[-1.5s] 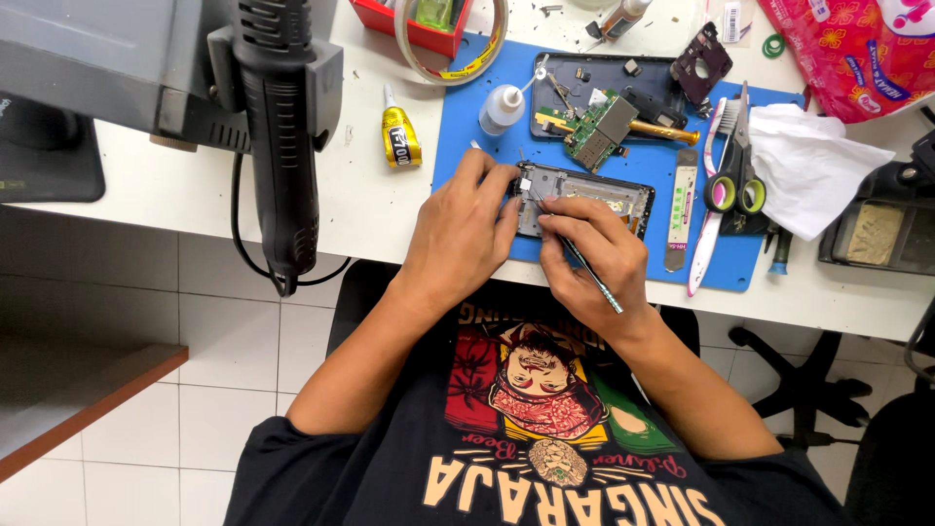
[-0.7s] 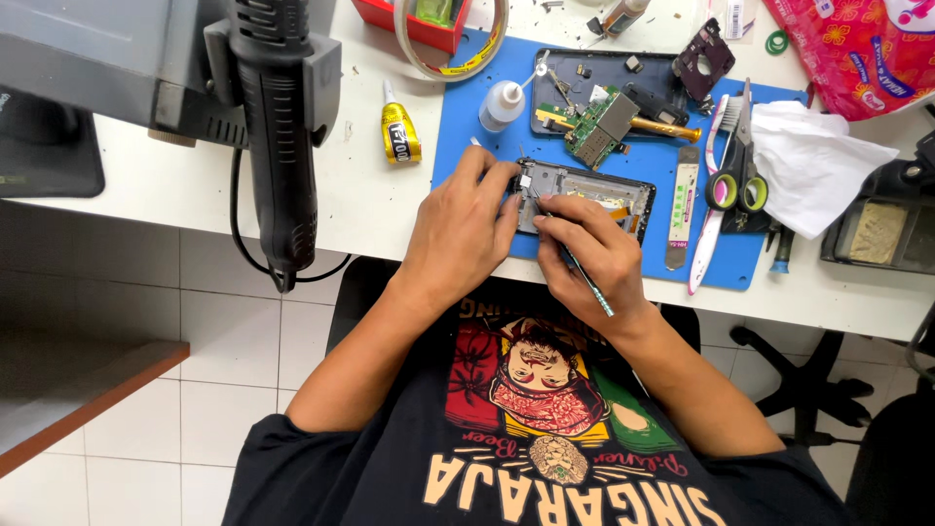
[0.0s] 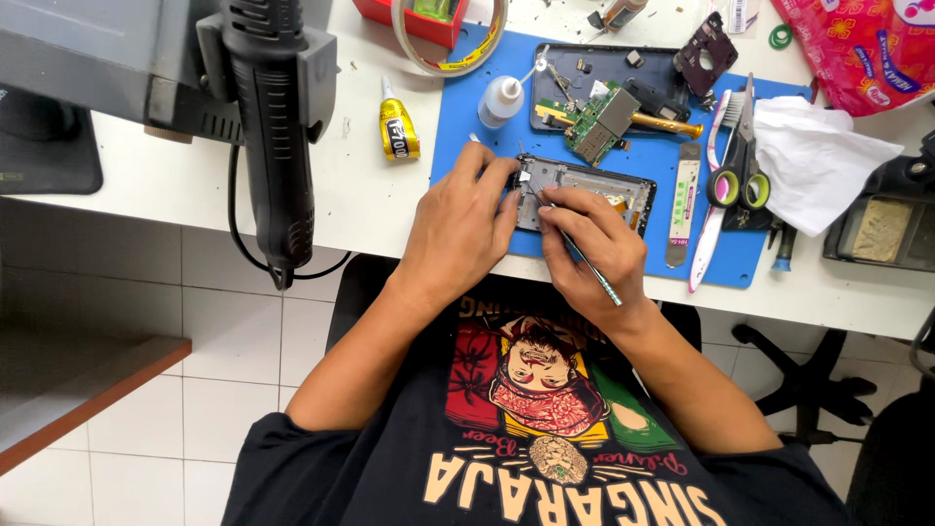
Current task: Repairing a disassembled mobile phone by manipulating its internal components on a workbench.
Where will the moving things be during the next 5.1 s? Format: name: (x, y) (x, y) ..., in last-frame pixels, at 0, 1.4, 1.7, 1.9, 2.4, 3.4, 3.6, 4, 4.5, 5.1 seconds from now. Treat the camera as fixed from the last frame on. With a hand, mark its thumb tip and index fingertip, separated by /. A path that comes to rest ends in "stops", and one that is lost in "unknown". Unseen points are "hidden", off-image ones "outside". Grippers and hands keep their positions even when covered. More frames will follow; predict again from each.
green-handled precision knife: (584, 262) (583, 263) (584, 263) (584, 264) (586, 266) (597, 237) (593, 238) (591, 247) (654, 239) (659, 230)
small white square piece: (524, 177) (525, 176) (524, 176) (525, 177) (530, 175) (543, 142) stops
left hand: (512, 193)/(514, 166) (512, 193)/(515, 167) (512, 194)/(515, 169) (511, 193)/(515, 168) (513, 194)/(516, 169) (512, 196)/(514, 169) (511, 196)/(515, 169) (511, 196)/(513, 168) (509, 193)/(522, 148) (513, 195)/(544, 137)
right hand: (546, 213)/(540, 214) (545, 214)/(538, 214) (542, 216)/(537, 216) (542, 218)/(534, 216) (547, 219)/(539, 219) (553, 201)/(549, 201) (545, 210)/(543, 212) (549, 217)/(545, 223) (603, 207)/(612, 207) (602, 203)/(615, 194)

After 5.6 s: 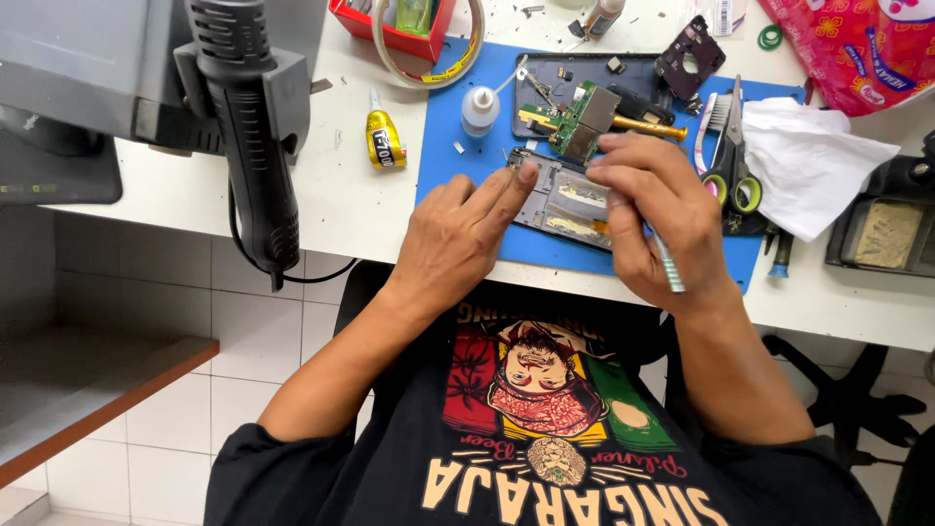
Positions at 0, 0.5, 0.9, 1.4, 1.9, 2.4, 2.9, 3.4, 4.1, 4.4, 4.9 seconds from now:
green-handled precision knife: (657, 245) (553, 234) (551, 234) (551, 224) (553, 223) (556, 219) (551, 220) (556, 212) (564, 213) (579, 224) (576, 211)
gray phone frame: (570, 200) (554, 196) (552, 200) (548, 199) (548, 204) (551, 201) (552, 211) (554, 201) (557, 206) (561, 211) (559, 213)
left hand: (494, 206)/(541, 164) (492, 206)/(518, 158) (497, 204)/(502, 146) (496, 203)/(493, 140) (495, 207)/(518, 152) (492, 205)/(528, 150) (492, 209)/(563, 184) (481, 209)/(512, 147) (483, 208)/(539, 151) (486, 214)/(530, 159) (493, 183)/(503, 159)
right hand: (613, 180)/(590, 174) (558, 195)/(530, 178) (562, 208)/(525, 177) (561, 194)/(530, 172) (563, 202)/(532, 176) (568, 196)/(537, 172) (563, 193)/(535, 176) (551, 183)/(543, 172) (562, 188)/(552, 177) (573, 198)/(566, 185) (577, 205)/(569, 169)

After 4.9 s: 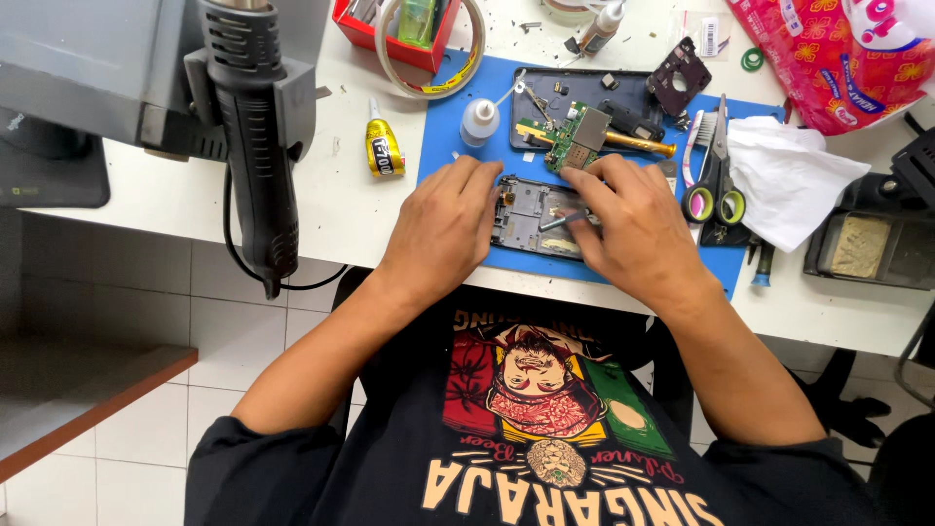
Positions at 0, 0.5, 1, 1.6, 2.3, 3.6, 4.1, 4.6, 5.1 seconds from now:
green-handled precision knife: (571, 218) (568, 207) (576, 206) (569, 216) (572, 216) (619, 165) (524, 144) (440, 166) (456, 140)
left hand: (491, 189)/(501, 166) (497, 195)/(500, 173) (491, 198)/(504, 171) (522, 190)/(522, 190) (500, 154)/(497, 181) (498, 178)/(494, 191) (466, 182)/(447, 147) (443, 189)/(436, 154) (448, 178)/(442, 159)
right hand: (572, 212)/(565, 177) (560, 226)/(564, 181) (550, 245)/(582, 184) (551, 249)/(578, 199) (553, 245)/(576, 193) (572, 193)/(579, 169) (510, 157)/(499, 143) (491, 147)/(499, 103) (614, 148)/(622, 117)

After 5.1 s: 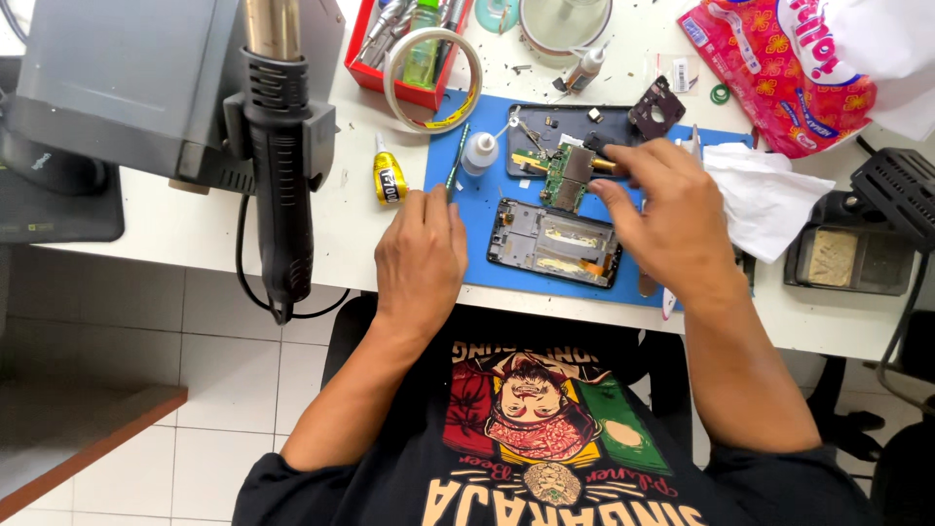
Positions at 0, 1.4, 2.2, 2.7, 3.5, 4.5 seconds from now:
green circuit board with metal shields: (567, 177) (601, 164) (576, 185) (591, 169) (566, 192) (541, 204)
left hand: (449, 207)/(442, 190) (497, 209)/(496, 190) (548, 207)/(546, 169) (547, 203)/(544, 166) (561, 218)/(527, 156) (543, 248)/(499, 138)
right hand: (600, 176)/(606, 149) (626, 159)/(625, 147) (603, 169)/(596, 158) (611, 179)/(615, 157) (572, 209)/(573, 211) (568, 178)/(568, 171)

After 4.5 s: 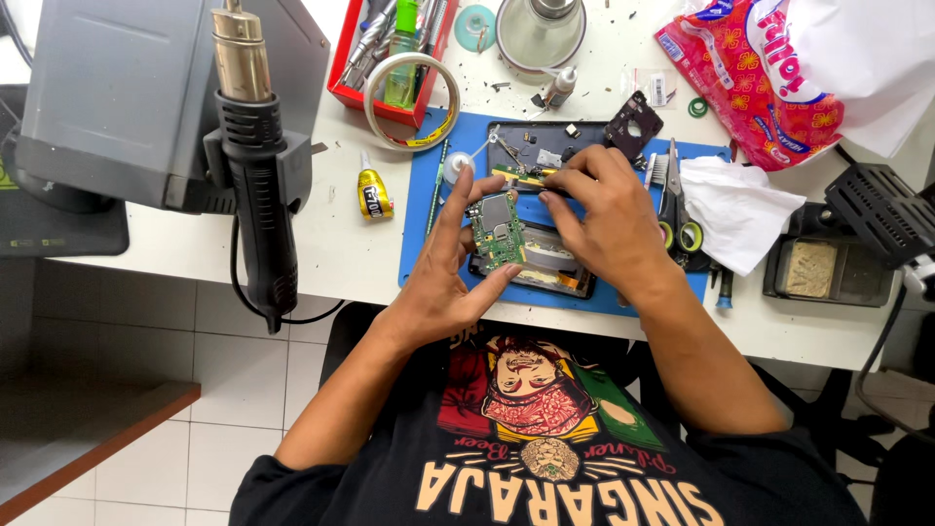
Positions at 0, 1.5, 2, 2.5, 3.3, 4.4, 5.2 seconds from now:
green circuit board with metal shields: (497, 231) (500, 218) (512, 228) (513, 224) (516, 222) (518, 199) (516, 208)
small camera module with flex connector: (546, 175) (540, 176) (553, 187) (546, 183) (561, 182) (565, 229) (559, 170)
left hand: (517, 263)/(468, 161) (477, 204)/(506, 200) (489, 205)/(522, 216) (471, 195)/(514, 203) (475, 194)/(513, 203) (502, 214)/(503, 164) (525, 212)/(524, 229)
right hand: (547, 192)/(547, 186) (559, 192)/(551, 179) (536, 199)/(532, 189) (538, 195)/(535, 187) (542, 192)/(539, 183) (537, 217)/(540, 218) (540, 176)/(536, 184)

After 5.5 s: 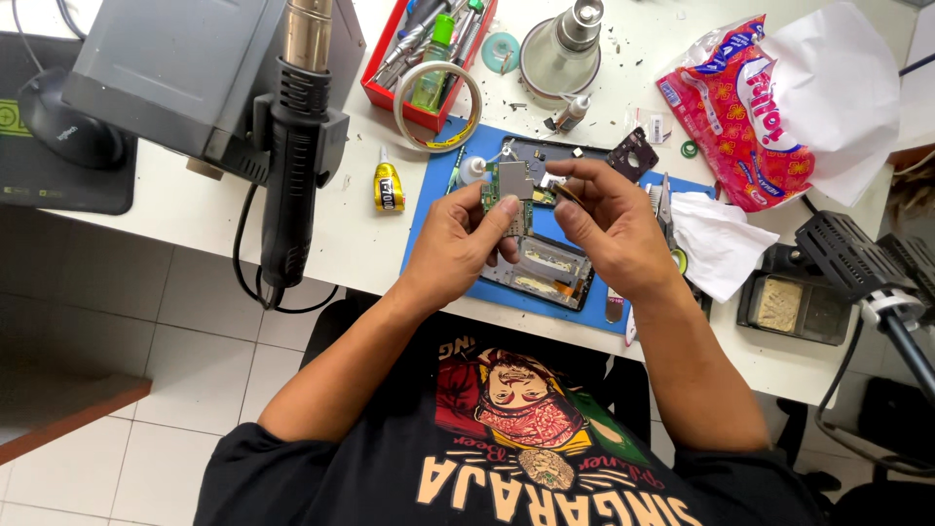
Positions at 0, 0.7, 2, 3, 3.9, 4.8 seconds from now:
green circuit board with metal shields: (508, 199) (515, 185) (517, 191) (521, 198) (531, 193) (551, 191)
small camera module with flex connector: (554, 183) (538, 215) (532, 221) (533, 219) hidden hidden
left hand: (516, 199)/(516, 225) (520, 195)/(523, 218) (516, 199)/(518, 223) (517, 214)/(514, 240) (524, 205)/(513, 239) (548, 203)/(543, 228)
right hand: (557, 201)/(548, 167) (546, 218)/(536, 220) (537, 225)/(532, 226) (536, 228)/(534, 232) (544, 217)/(548, 224) (560, 210)/(570, 231)

